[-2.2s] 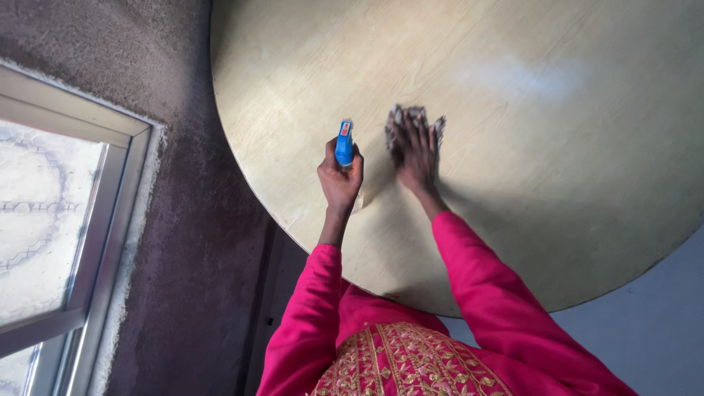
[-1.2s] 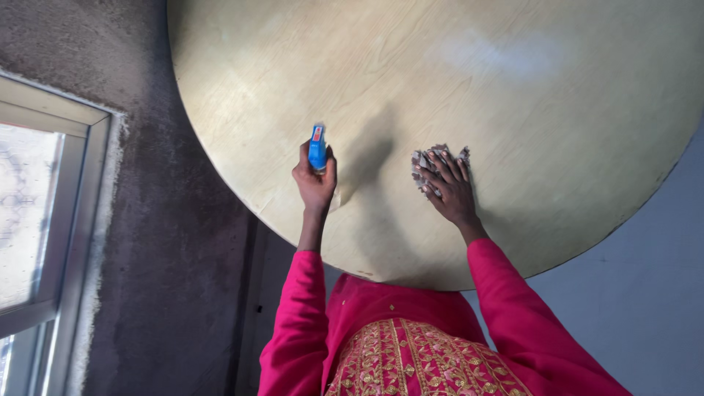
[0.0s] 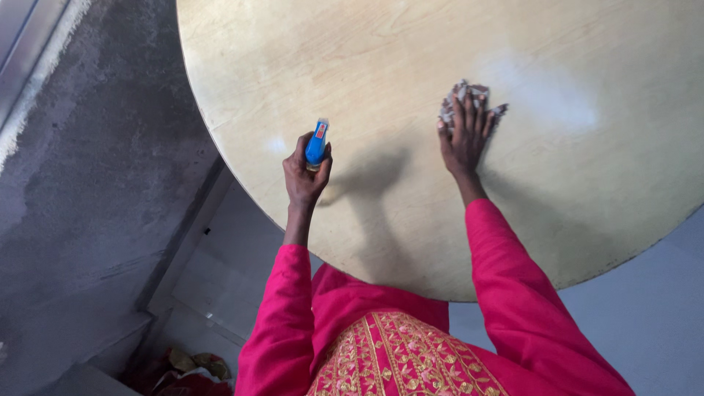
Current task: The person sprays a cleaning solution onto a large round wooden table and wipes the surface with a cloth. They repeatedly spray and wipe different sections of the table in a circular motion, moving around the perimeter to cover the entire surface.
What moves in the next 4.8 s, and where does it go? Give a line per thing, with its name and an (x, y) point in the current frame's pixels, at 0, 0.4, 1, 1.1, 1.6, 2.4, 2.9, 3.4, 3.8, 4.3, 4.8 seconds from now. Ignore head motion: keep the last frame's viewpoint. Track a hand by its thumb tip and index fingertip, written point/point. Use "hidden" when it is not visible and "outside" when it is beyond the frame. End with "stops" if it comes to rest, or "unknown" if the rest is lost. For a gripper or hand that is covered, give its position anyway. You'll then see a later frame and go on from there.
spray bottle with blue nozzle: (317, 151) (319, 174) (329, 186) (333, 185) (384, 181) (385, 167) (392, 196) (410, 198) (411, 198) (446, 199) (418, 238)
patterned grey-brown cloth: (470, 108) (368, 206) (415, 237) (441, 217) (516, 109) (499, 110) (430, 264) (509, 246) (577, 191) (631, 102) (603, 109)
left hand: (328, 148)/(318, 135) (333, 172)/(323, 164) (339, 186)/(329, 178) (345, 185)/(336, 177) (395, 175)/(387, 167) (397, 165)/(389, 165) (406, 195)/(395, 193) (419, 200)/(411, 195) (420, 196)/(411, 192) (454, 191)/(446, 187) (430, 223)/(423, 225)
right hand: (439, 121)/(456, 95) (352, 225)/(353, 203) (403, 255)/(397, 235) (425, 235)/(419, 215) (497, 128)/(490, 106) (473, 134)/(477, 107) (427, 291)/(416, 273) (495, 266)/(490, 246) (560, 212)/(553, 193) (612, 123)/(605, 103) (578, 130)/(580, 105)

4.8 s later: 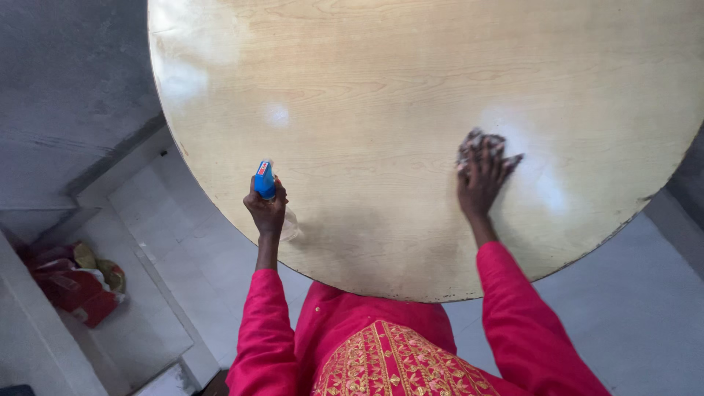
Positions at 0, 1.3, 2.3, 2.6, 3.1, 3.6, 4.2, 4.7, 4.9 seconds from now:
spray bottle with blue nozzle: (265, 185) (202, 42) (195, 69) (228, 84) (253, 100) (253, 95) (278, 94) (293, 124) (305, 137)
patterned grey-brown cloth: (486, 154) outside (382, 14) (384, 121) (368, 147) (412, 27) (411, 46) (364, 190) (372, 231)
left hand: (281, 177)/(276, 177) (211, 35)/(202, 35) (206, 59)/(203, 58) (235, 76)/(226, 73) (265, 95)/(258, 97) (267, 92)/(262, 93) (289, 93)/(282, 89) (306, 122)/(297, 118) (319, 137)/(308, 128)
right hand: (461, 165)/(471, 144) (223, 15)/outside (365, 31)/(371, 1) (371, 137)/(372, 111) (353, 160)/(352, 139) (394, 42)/(399, 15) (395, 63)/(397, 35) (355, 210)/(354, 186) (364, 251)/(359, 227)

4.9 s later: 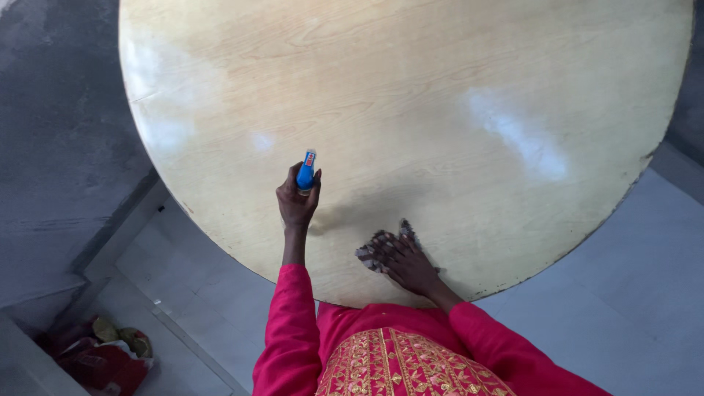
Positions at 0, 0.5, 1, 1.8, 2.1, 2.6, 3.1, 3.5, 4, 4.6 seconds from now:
spray bottle with blue nozzle: (306, 176) (362, 183) (352, 170) (363, 169) (352, 167) (360, 164) (390, 179) (397, 186) (435, 222) (433, 208)
patterned grey-brown cloth: (387, 247) (464, 168) (539, 73) (395, 210) (403, 263) (511, 219) (593, 135) (600, 107) (472, 223) (570, 208)
left hand: (319, 173)/(306, 166) (376, 181)/(366, 172) (364, 167)/(354, 168) (374, 173)/(363, 167) (364, 170)/(353, 172) (373, 166)/(361, 170) (397, 181)/(389, 171) (403, 188)/(397, 176) (447, 223)/(439, 214) (445, 208)/(438, 206)
right hand: (385, 269)/(374, 247) (450, 189)/(446, 165) (512, 84)/(520, 59) (379, 229)/(379, 206) (394, 283)/(386, 266) (492, 229)/(495, 208) (569, 148)/(575, 125) (573, 120)/(583, 94) (457, 241)/(455, 220) (545, 214)/(556, 194)

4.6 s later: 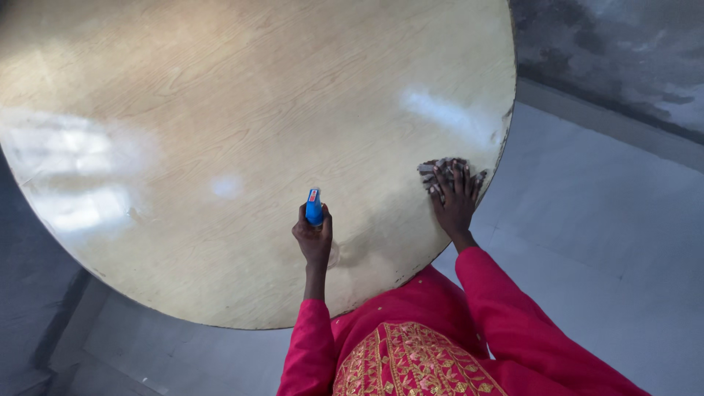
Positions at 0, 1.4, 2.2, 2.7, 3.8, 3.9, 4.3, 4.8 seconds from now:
spray bottle with blue nozzle: (315, 211) (366, 157) (402, 197) (415, 154) (362, 70) (363, 72) (359, 78) (364, 79)
patterned grey-brown cloth: (451, 177) (477, 7) (450, 156) (449, 117) outside outside outside outside
left hand: (326, 208)/(319, 208) (373, 147)/(359, 144) (408, 183)/(402, 189) (423, 142)/(415, 144) (368, 60)/(358, 59) (368, 61)/(356, 61) (363, 67)/(350, 68) (367, 65)/(361, 71)
right hand: (433, 188)/(436, 168) (463, 26)/(462, 4) (452, 181)/(435, 168) (444, 139)/(430, 121) outside outside outside outside

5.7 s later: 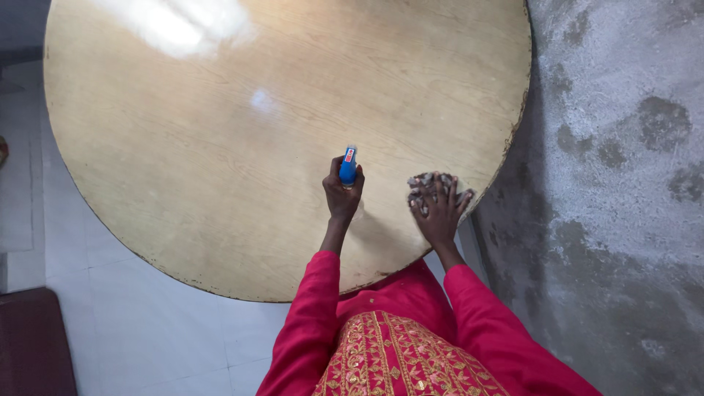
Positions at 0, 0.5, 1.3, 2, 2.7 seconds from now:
spray bottle with blue nozzle: (348, 171) (374, 131) (363, 120) (363, 122) (362, 146)
patterned grey-brown cloth: (438, 192) (485, 116) outside outside (436, 159)
left hand: (360, 166)/(351, 161) (385, 129)/(375, 123) (372, 117)/(363, 116) (371, 117)/(361, 117) (371, 139)/(361, 137)
right hand: (413, 204)/(419, 183) (462, 125)/(471, 102) (482, 6)/outside (465, 3)/outside (428, 176)/(418, 156)

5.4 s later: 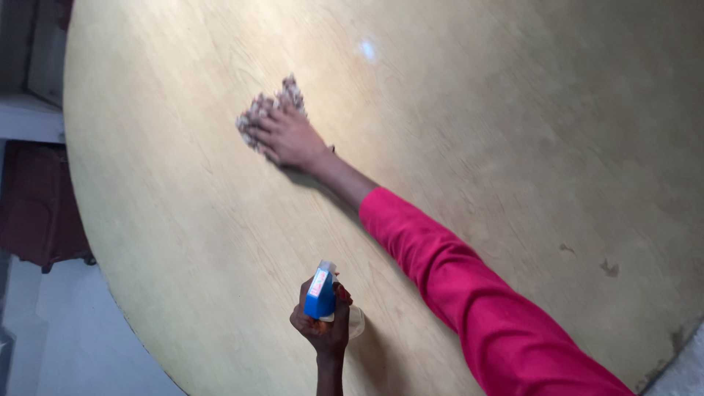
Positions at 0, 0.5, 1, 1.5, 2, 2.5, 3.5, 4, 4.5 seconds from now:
spray bottle with blue nozzle: (322, 298) (310, 302) (311, 308) (298, 348) (279, 370) (286, 373) (287, 351) (263, 370) outside
patterned grey-brown cloth: (272, 119) (368, 137) (493, 161) (663, 194) (540, 379) (466, 358) (488, 112) (268, 277) (386, 237)
left hand: (342, 286)/(332, 274) (330, 289)/(320, 281) (327, 298)/(319, 290) (314, 334)/(312, 336) (296, 363)/(293, 364) (302, 368)/(295, 368) (305, 345)/(298, 341) (277, 358)/(275, 355) (265, 389)/(261, 390)

